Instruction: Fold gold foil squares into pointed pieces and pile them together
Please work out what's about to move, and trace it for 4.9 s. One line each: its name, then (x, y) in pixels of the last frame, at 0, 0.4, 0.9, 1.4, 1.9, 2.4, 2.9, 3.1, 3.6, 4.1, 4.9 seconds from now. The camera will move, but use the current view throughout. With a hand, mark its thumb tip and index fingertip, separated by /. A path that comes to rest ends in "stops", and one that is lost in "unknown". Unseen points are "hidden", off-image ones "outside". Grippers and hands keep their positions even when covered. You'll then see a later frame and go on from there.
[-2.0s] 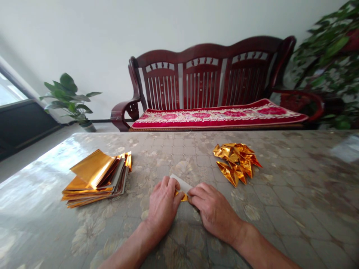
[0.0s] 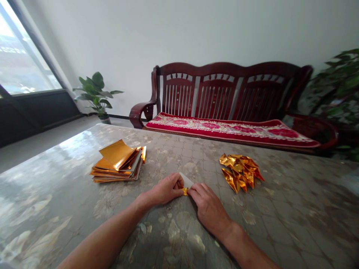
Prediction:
left hand: (181, 191)/(181, 188) (178, 191)/(182, 190) (174, 191)/(180, 191) (175, 194)/(182, 197) (179, 197)/(188, 194) (178, 199)/(189, 197) (178, 199)/(188, 199) (176, 200)/(187, 198) (173, 191)/(183, 194) (178, 194)/(183, 196) (180, 194)/(184, 200)
right hand: (194, 196)/(187, 195) (194, 196)/(187, 194) (194, 196)/(186, 195) (194, 195)/(186, 195) (195, 196)/(186, 195) (188, 191)/(189, 193) (196, 192)/(193, 192) (197, 192)/(194, 193) (191, 192)/(184, 187) (191, 192)/(186, 189) (190, 192)/(186, 190)

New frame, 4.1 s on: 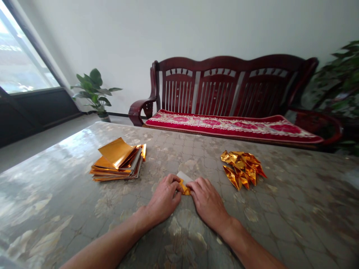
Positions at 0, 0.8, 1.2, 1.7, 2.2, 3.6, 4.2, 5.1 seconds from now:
gold foil paper with white backing: (185, 184) (185, 185) (185, 185) (185, 186) (184, 186) (187, 190) (186, 195) (187, 196)
left hand: (179, 192)/(184, 193) (181, 192)/(185, 197) (181, 195)/(186, 200) (181, 196)/(185, 203) (174, 185)/(179, 186) (180, 191)/(181, 177) (179, 188)/(178, 189) (183, 191)/(179, 192)
right hand: (193, 190)/(187, 187) (191, 190)/(187, 187) (190, 195)/(187, 197) (188, 198)/(185, 198) (190, 201)/(183, 197) (196, 190)/(195, 180) (195, 191)/(194, 193) (192, 194)/(195, 195)

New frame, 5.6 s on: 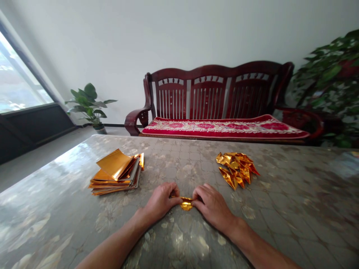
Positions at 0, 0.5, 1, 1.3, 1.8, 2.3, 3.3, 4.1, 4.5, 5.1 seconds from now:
gold foil paper with white backing: (186, 203) (186, 195) (189, 194) (189, 194) (187, 193) (188, 194) (185, 197) (186, 200) (187, 202) (187, 204)
left hand: (180, 199)/(176, 198) (182, 197)/(183, 192) (186, 197)/(190, 193) (187, 196)/(192, 195) (184, 195)/(190, 192) (182, 197)/(188, 191) (181, 191)/(181, 193) (179, 194)/(182, 195) (180, 195)/(180, 198) (183, 200)/(183, 200)
right hand: (194, 199)/(195, 199) (195, 193)/(195, 197) (196, 192)/(196, 198) (195, 192)/(195, 197) (191, 195)/(191, 195) (196, 193)/(189, 191) (188, 202)/(183, 193) (192, 194)/(189, 196) (191, 195)/(191, 197) (190, 196)/(191, 199)

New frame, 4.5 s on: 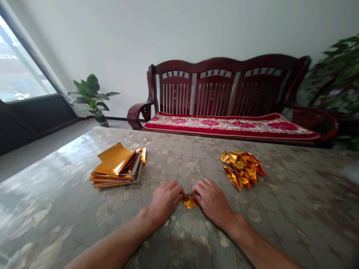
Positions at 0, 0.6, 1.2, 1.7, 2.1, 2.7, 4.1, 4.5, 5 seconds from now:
gold foil paper with white backing: (189, 200) (189, 203) (189, 201) (185, 191) stops
left hand: (182, 193)/(182, 196) (185, 198)/(185, 198) (183, 193)/(181, 197) (180, 188)/(179, 193) (180, 191)/(183, 183) stops
right hand: (194, 193)/(194, 196) (192, 195)/(194, 198) (194, 194)/(191, 193) (190, 202)/(189, 197) (189, 195)/(190, 199) (192, 196)/(193, 201) (189, 199)/(190, 203) (193, 195)/(193, 201) (193, 194)/(193, 199)

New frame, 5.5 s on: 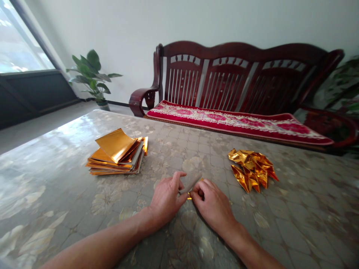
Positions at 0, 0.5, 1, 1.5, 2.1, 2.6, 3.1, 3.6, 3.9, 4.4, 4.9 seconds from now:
gold foil paper with white backing: (191, 186) (191, 189) (190, 191) (193, 190) (195, 187) (194, 188) (193, 186) (193, 192) (193, 193) stops
left hand: (185, 193)/(186, 176) (186, 192)/(186, 176) (186, 193)/(187, 178) (186, 191)/(189, 183) (191, 205)/(194, 201) (188, 190)/(189, 191) (184, 186)/(185, 176) (187, 186)/(185, 191) (193, 198)/(186, 196) (188, 192)/(189, 189) (191, 190)/(191, 190)
right hand: (196, 191)/(197, 196) (196, 190)/(195, 193) (196, 193)/(194, 194) (201, 193)/(199, 191) (205, 193)/(198, 189) (202, 191)/(196, 190) (203, 186)/(198, 170) (201, 188)/(194, 188) (201, 192)/(200, 192) (203, 192)/(200, 188) (203, 192)/(205, 195)

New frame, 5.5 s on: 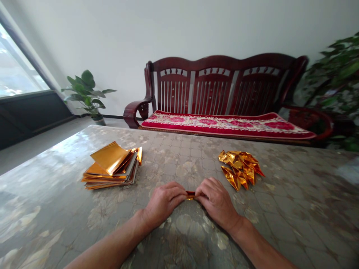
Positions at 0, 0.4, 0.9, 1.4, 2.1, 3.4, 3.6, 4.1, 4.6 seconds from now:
left hand: (186, 195)/(189, 199) (186, 197)/(190, 200) (186, 200)/(190, 202) (184, 198)/(187, 200) (181, 209)/(189, 210) (185, 188)/(179, 189) (184, 188)/(178, 187) (185, 195)/(183, 187) (183, 199)/(184, 202)
right hand: (198, 192)/(199, 197) (194, 194)/(195, 195) (194, 197)/(192, 198) (196, 196)/(196, 198) (198, 187)/(199, 179) (192, 195)/(189, 192) (196, 191)/(194, 191) (194, 195)/(191, 195) (193, 199)/(191, 194)

